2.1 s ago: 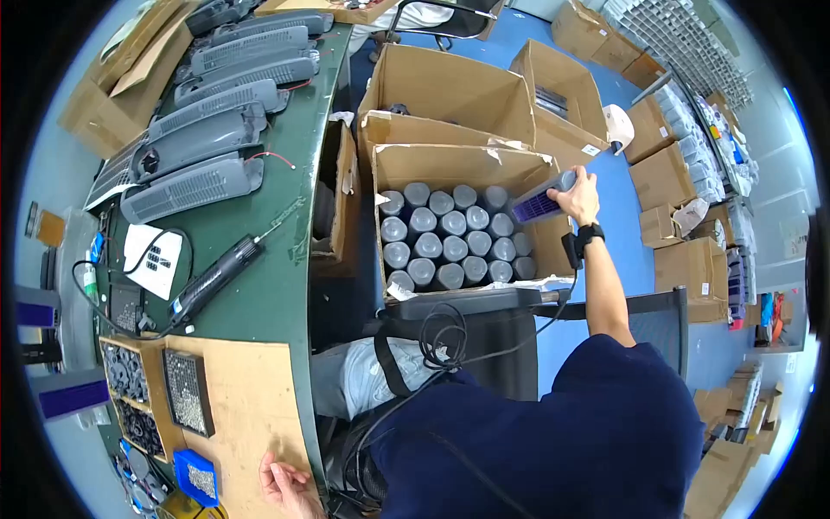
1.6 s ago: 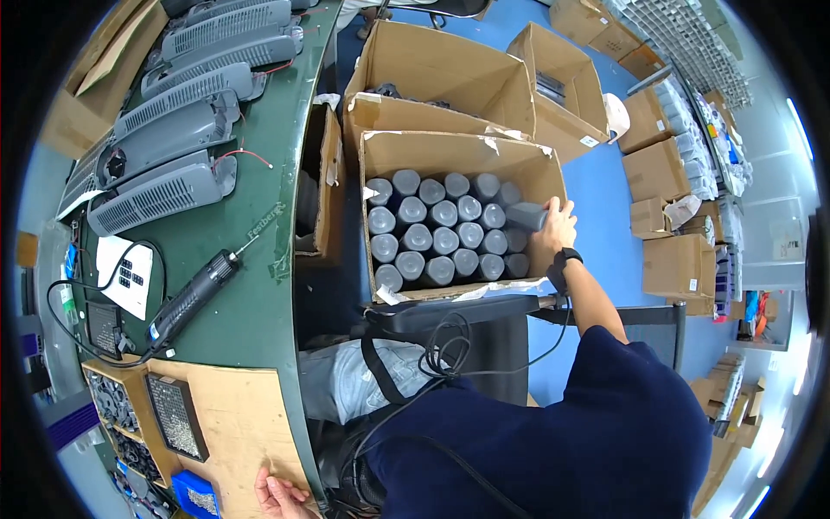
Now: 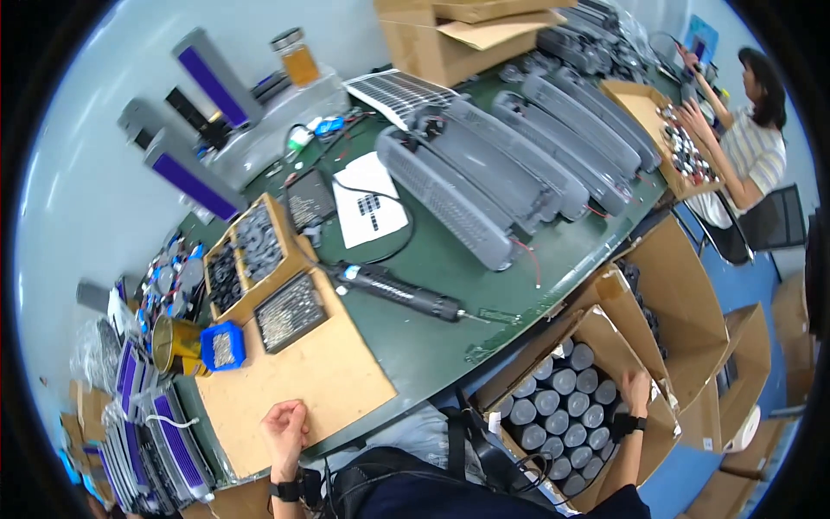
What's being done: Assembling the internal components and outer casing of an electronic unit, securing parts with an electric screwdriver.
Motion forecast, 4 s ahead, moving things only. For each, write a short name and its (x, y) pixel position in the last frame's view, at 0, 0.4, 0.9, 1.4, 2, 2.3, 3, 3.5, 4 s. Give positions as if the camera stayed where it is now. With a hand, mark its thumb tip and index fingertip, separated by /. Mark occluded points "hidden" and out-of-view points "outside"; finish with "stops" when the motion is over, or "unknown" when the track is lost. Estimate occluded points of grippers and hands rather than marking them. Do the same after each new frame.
grey slotted fan casing half: (444, 201) (465, 182) (424, 147) (279, 403) (269, 413) stops
black cylindrical fan rotor: hidden hidden (145, 482) (145, 482) (145, 482) (141, 476) (116, 470) (133, 466) (173, 444)
thin metal grease applicator: hidden hidden (176, 340) (176, 340) (176, 340) (176, 340) (176, 340) (176, 340) (153, 340)
left hand: (306, 398)/(306, 398) (310, 413)/(312, 403) (193, 472)/(192, 467) (176, 460)/(174, 457) (163, 445)/(159, 445) (172, 469)/(158, 463) (176, 456)/(160, 453) (173, 447)/(179, 432) (197, 425)/(204, 413)
right hand: (634, 381)/(636, 384) (517, 213)/(521, 187) (442, 205)/(448, 183) (267, 387)/(267, 386) (251, 433)/(254, 425) (256, 427)/(258, 419) (226, 422)/(225, 411) (190, 337)/(180, 309) (151, 318)/(163, 317)

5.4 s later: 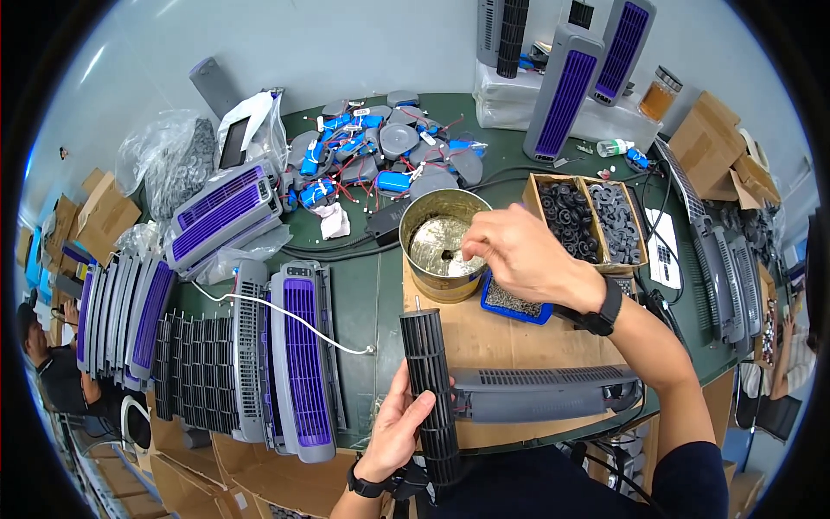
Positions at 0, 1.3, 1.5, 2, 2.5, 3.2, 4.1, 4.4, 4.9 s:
black cylindrical fan rotor: (431, 396) (443, 405) (446, 402) (446, 412) (448, 424) (441, 403) (401, 472) (476, 428) (530, 436)
thin metal grease applicator: (458, 252) (527, 286) (510, 312) (521, 296) (528, 289) (556, 309) (493, 248) stops
left hand: (429, 392)/(424, 353) (455, 419)/(423, 357) (459, 419)/(425, 357) (445, 418)/(436, 362) (436, 423)/(460, 378) (465, 416)/(414, 361) (402, 419)/(345, 373) (436, 442)/(415, 380) (540, 446)/(573, 418)
right hand: (476, 247)/(476, 257) (619, 273)/(586, 289) (591, 299)/(562, 308) (607, 265)/(571, 280) (613, 260)/(580, 278) (641, 308)/(601, 318) (532, 287)/(535, 230) (550, 454)/(537, 386) (594, 437)/(613, 385)

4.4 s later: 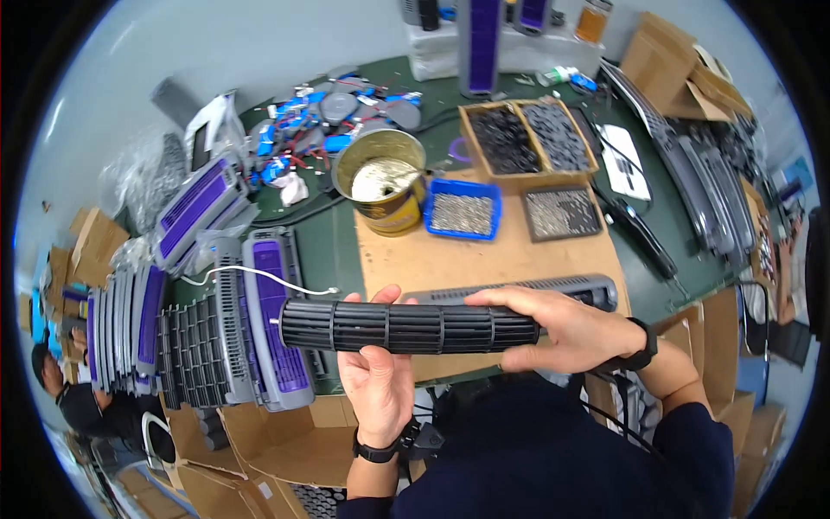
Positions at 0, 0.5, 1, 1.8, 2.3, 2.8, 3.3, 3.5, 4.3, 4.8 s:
grey slotted fan casing half: (512, 295) (507, 303) (512, 312) (506, 310) (494, 311) (494, 312) (499, 309) (497, 310) (520, 302) (520, 316)
black cylindrical fan rotor: (409, 327) (482, 343) (488, 311) (501, 310) (499, 304) (486, 309) (492, 307) (491, 309) (516, 299) (513, 316)
left hand: (372, 345)/(357, 296) (510, 363)/(535, 326) (508, 331)/(514, 291) (521, 330)/(525, 302) (477, 305)/(475, 293) (403, 289)/(388, 301) (411, 288)/(396, 308) (411, 293)/(396, 312) (526, 338)/(519, 321) (458, 312)/(454, 295)
right hand: (506, 360)/(477, 287) (573, 352)/(576, 288) (579, 341)/(572, 275) (564, 342)/(557, 274) (574, 343)/(568, 276) (578, 263)/(558, 286) (577, 265)/(557, 287) (576, 265)/(558, 287) (520, 142)/(518, 127) (485, 310)/(482, 285)

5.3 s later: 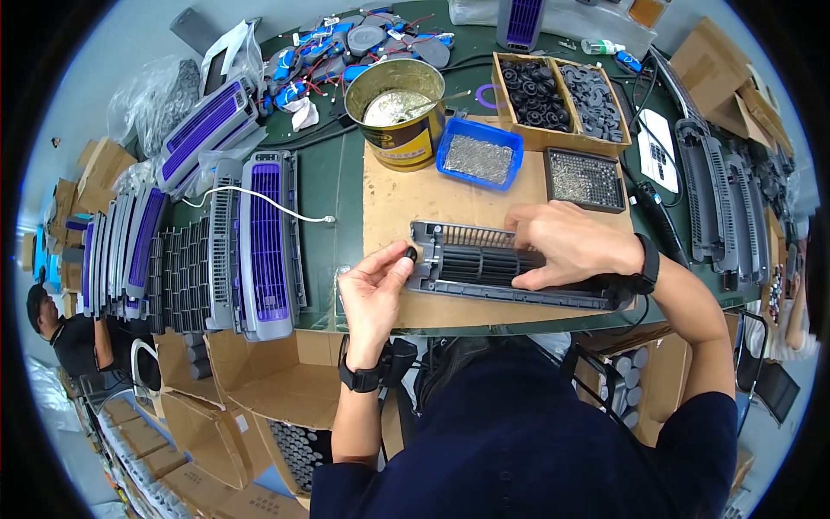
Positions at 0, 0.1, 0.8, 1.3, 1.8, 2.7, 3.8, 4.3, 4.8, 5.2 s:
grey slotted fan casing half: (516, 274) (516, 276) (519, 276) (529, 279) (539, 273) (531, 286) (519, 273) (534, 268) stops
black cylindrical fan rotor: (508, 269) (511, 269) (517, 268) (536, 264) stops
small black round bushing: (411, 253) (418, 256) (439, 260) (434, 261) (437, 257) hidden hidden hidden hidden hidden
small grey retaining bracket: hidden hidden hidden hidden hidden (452, 218) (442, 250) (453, 258) stops
left hand: (407, 260)/(401, 241) (415, 264)/(410, 244) (438, 268)/(434, 254) (433, 252)/(424, 257) (429, 244)/(421, 243) (448, 238)/(437, 212) (437, 247)/(421, 221) (454, 170)/(446, 163) (463, 155)/(456, 156) (460, 159)/(456, 160)
right hand: (525, 280)/(537, 250) (528, 284)/(542, 253) (531, 285)/(547, 257) (546, 222)/(548, 206) (585, 87)/(578, 80) (472, 252)/(471, 230) (516, 313)/(483, 225) (493, 194)/(494, 179) (489, 159)/(490, 155) (487, 162)/(489, 160)

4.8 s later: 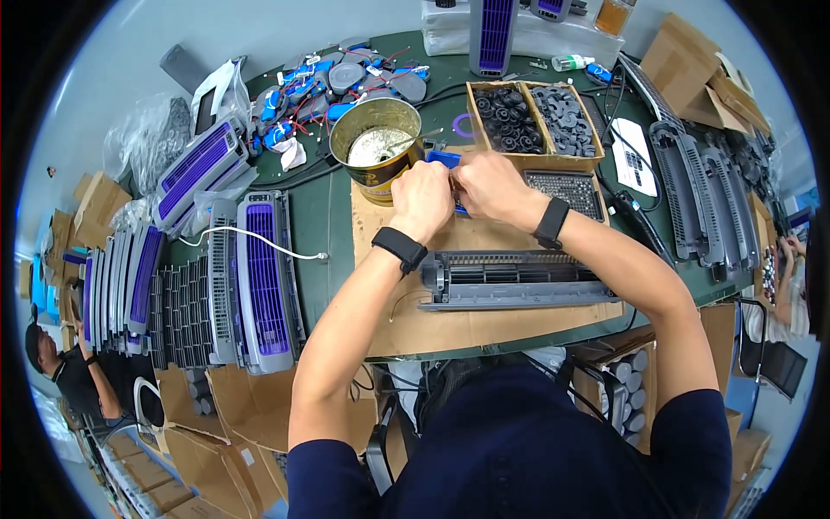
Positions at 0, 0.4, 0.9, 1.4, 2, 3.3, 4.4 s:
small grey retaining bracket: (440, 278) (440, 278) (440, 278) (440, 278) (440, 278) (457, 287) hidden
small silver screw: hidden hidden (434, 211) (437, 274) (434, 280) (459, 280) hidden
small silver screw: hidden hidden (425, 211) (433, 288) (441, 303) hidden hidden
black corded electric screwdriver: (646, 230) (646, 230) (646, 230) (646, 230) (646, 230) (660, 194) (394, 209)
left hand: (443, 187)/(437, 188) (441, 190)/(437, 191) (419, 218)/(415, 210) (430, 297)/(428, 283) (438, 306)/(428, 276) (469, 297)/(437, 257) (475, 295)/(445, 261)
right hand: (469, 187)/(469, 184) (467, 190)/(468, 188) (447, 214)/(446, 211) (452, 269)/(443, 267) (449, 274)/(443, 273) (651, 218)/(658, 196) (587, 214)/(467, 186)

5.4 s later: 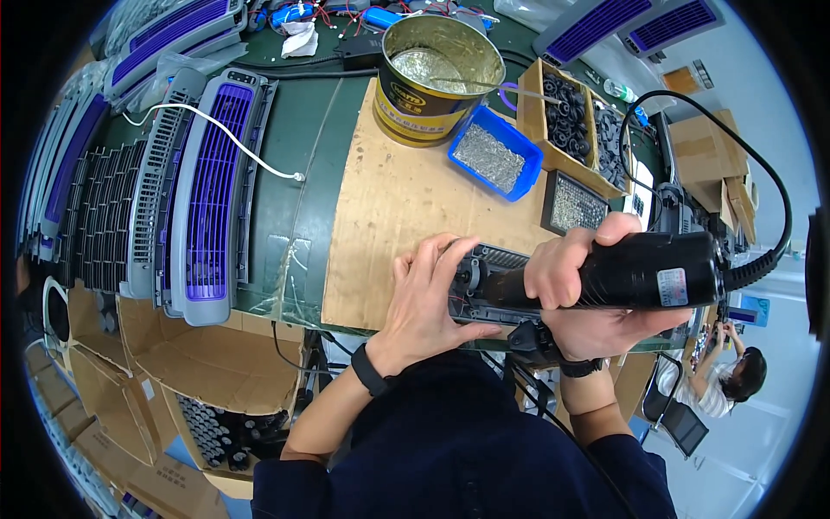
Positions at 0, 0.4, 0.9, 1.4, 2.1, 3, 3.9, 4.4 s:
grey slotted fan casing half: (519, 292) (494, 274) (491, 275) (524, 280) (547, 283) stops
black corded electric screwdriver: (616, 272) (607, 308) (603, 320) (665, 274) (618, 236) (628, 247) (673, 292) (673, 292)
grey base with blue battery and wires: hidden hidden hidden hidden outside outside (485, 297) (491, 316)
left hand: (492, 330)/(473, 235) (487, 328)/(475, 270) (486, 332)/(476, 273) (471, 305)/(475, 265) (282, 6)/outside outside (459, 259)/(494, 211) (478, 300)/(484, 243)
right hand: (699, 323)/(607, 223) (571, 313)/(560, 276) (517, 306)/(550, 286) (730, 332)/(685, 225) (616, 254)/(634, 231) (627, 262)/(643, 242) (508, 279)/(497, 240) (510, 320)/(532, 284)

